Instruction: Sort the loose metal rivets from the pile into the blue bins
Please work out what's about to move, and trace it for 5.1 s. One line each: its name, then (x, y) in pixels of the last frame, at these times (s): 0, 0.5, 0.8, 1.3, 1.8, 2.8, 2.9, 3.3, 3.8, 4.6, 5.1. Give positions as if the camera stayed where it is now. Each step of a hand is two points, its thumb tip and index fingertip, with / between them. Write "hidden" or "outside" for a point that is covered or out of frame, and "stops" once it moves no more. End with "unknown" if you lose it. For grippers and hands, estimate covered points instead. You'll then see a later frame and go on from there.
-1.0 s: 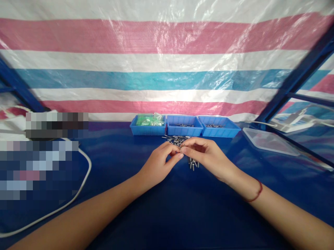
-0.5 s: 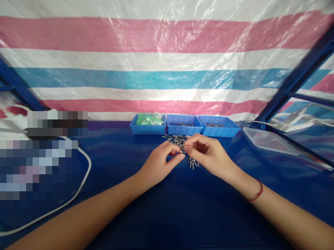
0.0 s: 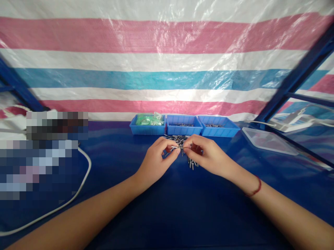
silver metal rivet: (177, 147) (203, 122) hidden hidden hidden hidden hidden hidden hidden hidden hidden
silver metal rivet: hidden hidden hidden (182, 155) (182, 147) (179, 145) (189, 129) hidden hidden hidden hidden
silver metal rivet: hidden hidden hidden hidden hidden hidden hidden hidden (187, 162) (180, 144) (177, 146)
left hand: (178, 150)/(178, 149) (185, 162)/(188, 160) (190, 173)/(196, 168) (178, 157)/(182, 154) (175, 149)/(180, 150) (182, 154)/(180, 146) (185, 157)/(184, 147) (188, 169)/(191, 167) (184, 161)/(183, 160) (176, 147)/(177, 150) (178, 149)/(179, 148)
right hand: (186, 150)/(186, 153) (200, 128)/(203, 132) (213, 123)/(217, 126) (197, 134)/(196, 134) (185, 149)/(186, 149) (184, 145)/(183, 148) (191, 136)/(190, 138) (214, 121)/(217, 126) (201, 128)/(200, 130) (187, 146)/(186, 146) (187, 148)/(183, 149)

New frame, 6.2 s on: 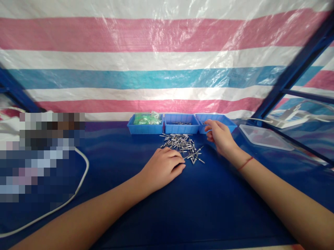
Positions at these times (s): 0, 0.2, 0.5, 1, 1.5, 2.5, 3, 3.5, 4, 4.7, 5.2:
silver metal rivet: hidden (183, 158) (177, 141) (176, 144) (173, 146) hidden hidden hidden hidden hidden hidden
silver metal rivet: hidden hidden hidden hidden hidden hidden (185, 157) (181, 152) (175, 143) (172, 146) (189, 123)
left hand: (184, 165)/(186, 165) (179, 159)/(181, 161) (171, 145)/(176, 143) (174, 147)/(178, 144) (173, 147)/(174, 147) (188, 167)/(194, 163) (183, 161)/(182, 164) (176, 152)/(176, 156) (170, 145)/(173, 149) (174, 148)/(173, 148) (177, 149)/(176, 142)
right hand: (206, 121)/(206, 124) (199, 125)/(198, 128) (183, 143)/(181, 142) (182, 143)/(181, 146) (181, 147)/(179, 150) (212, 120)/(209, 124) (196, 129)/(193, 134) (185, 140)/(183, 142) (180, 146)/(180, 145) (181, 146)/(177, 147) (190, 130)/(188, 134)

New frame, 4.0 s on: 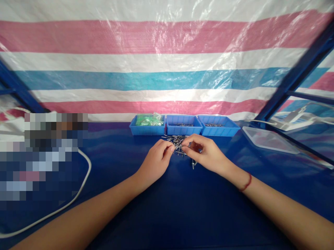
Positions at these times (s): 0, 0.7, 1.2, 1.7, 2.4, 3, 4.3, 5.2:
pile of metal rivets: (181, 145) (181, 145) (181, 145) (181, 145) (183, 145) (181, 146) (182, 153) (182, 154)
silver metal rivet: (177, 145) (175, 148) (192, 125) hidden hidden hidden hidden hidden
left hand: (173, 147)/(175, 151) (177, 150)/(176, 150) (180, 151)/(179, 144) (175, 151)/(169, 136) (176, 148)/(172, 136) (176, 149)/(176, 140) (183, 158)/(182, 140) (177, 145)/(179, 146)
right hand: (183, 148)/(183, 147) (184, 148)/(180, 149) (193, 132)/(191, 136) (205, 126)/(205, 127) (181, 157)/(185, 137) (177, 159)/(179, 138) (177, 167)/(173, 141) (181, 146)/(177, 144)

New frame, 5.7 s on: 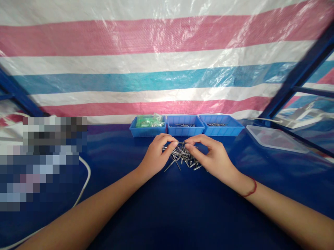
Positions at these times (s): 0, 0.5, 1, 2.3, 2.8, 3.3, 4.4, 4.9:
silver metal rivet: hidden hidden hidden hidden (184, 144) (181, 145) (189, 130) hidden
left hand: (176, 143)/(178, 144) (179, 146)/(180, 145) (178, 146)/(178, 141) (184, 156)/(187, 154) (180, 148)/(182, 147) (181, 148)/(182, 146) (179, 147)/(179, 141) (175, 154)/(180, 152)
right hand: (188, 145)/(186, 145) (190, 145)/(187, 147) (188, 142)/(186, 144) (194, 147)/(189, 149) (188, 145)/(186, 146) (190, 145)/(188, 146) (194, 136)/(192, 139) (214, 119)/(212, 127)

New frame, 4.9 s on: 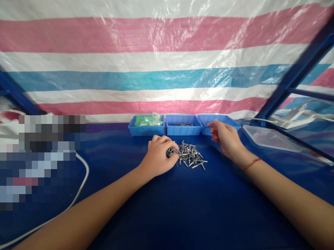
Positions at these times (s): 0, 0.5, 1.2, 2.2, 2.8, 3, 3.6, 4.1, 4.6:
left hand: (173, 152)/(178, 151) (178, 150)/(178, 153) (179, 147)/(180, 148) (177, 146)/(180, 145) (175, 151)/(180, 149) (176, 156)/(180, 153) (177, 147)/(178, 148) (179, 145)/(180, 144) (179, 145)/(180, 144)
right hand: (211, 119)/(209, 126) (188, 145)/(187, 149) (182, 151)/(179, 153) (186, 145)/(186, 142) (211, 123)/(210, 122) (201, 131)/(198, 132) (185, 150)/(182, 151) (180, 151)/(179, 155) (180, 151)/(179, 153)

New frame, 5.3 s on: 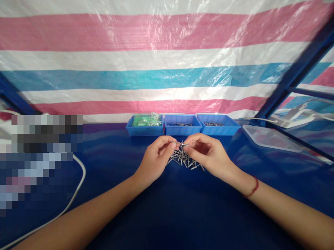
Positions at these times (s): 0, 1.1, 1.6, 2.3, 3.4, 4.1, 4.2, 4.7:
silver metal rivet: hidden hidden (179, 145) (182, 146) (209, 118) hidden hidden hidden
silver metal rivet: hidden hidden hidden hidden hidden (169, 144) (169, 146) (179, 144)
left hand: (175, 144)/(177, 144) (170, 155)/(171, 158) (174, 146)/(176, 148) (180, 150)/(181, 149) (174, 145)/(175, 144) (173, 147)/(173, 144) (173, 147)/(172, 146) (174, 144)/(176, 147)
right hand: (184, 148)/(185, 146) (201, 131)/(198, 130) (184, 147)/(182, 144) (185, 149)/(182, 148) (206, 123)/(205, 127) (194, 133)/(192, 138) (190, 136)/(189, 141) (185, 148)/(183, 145)

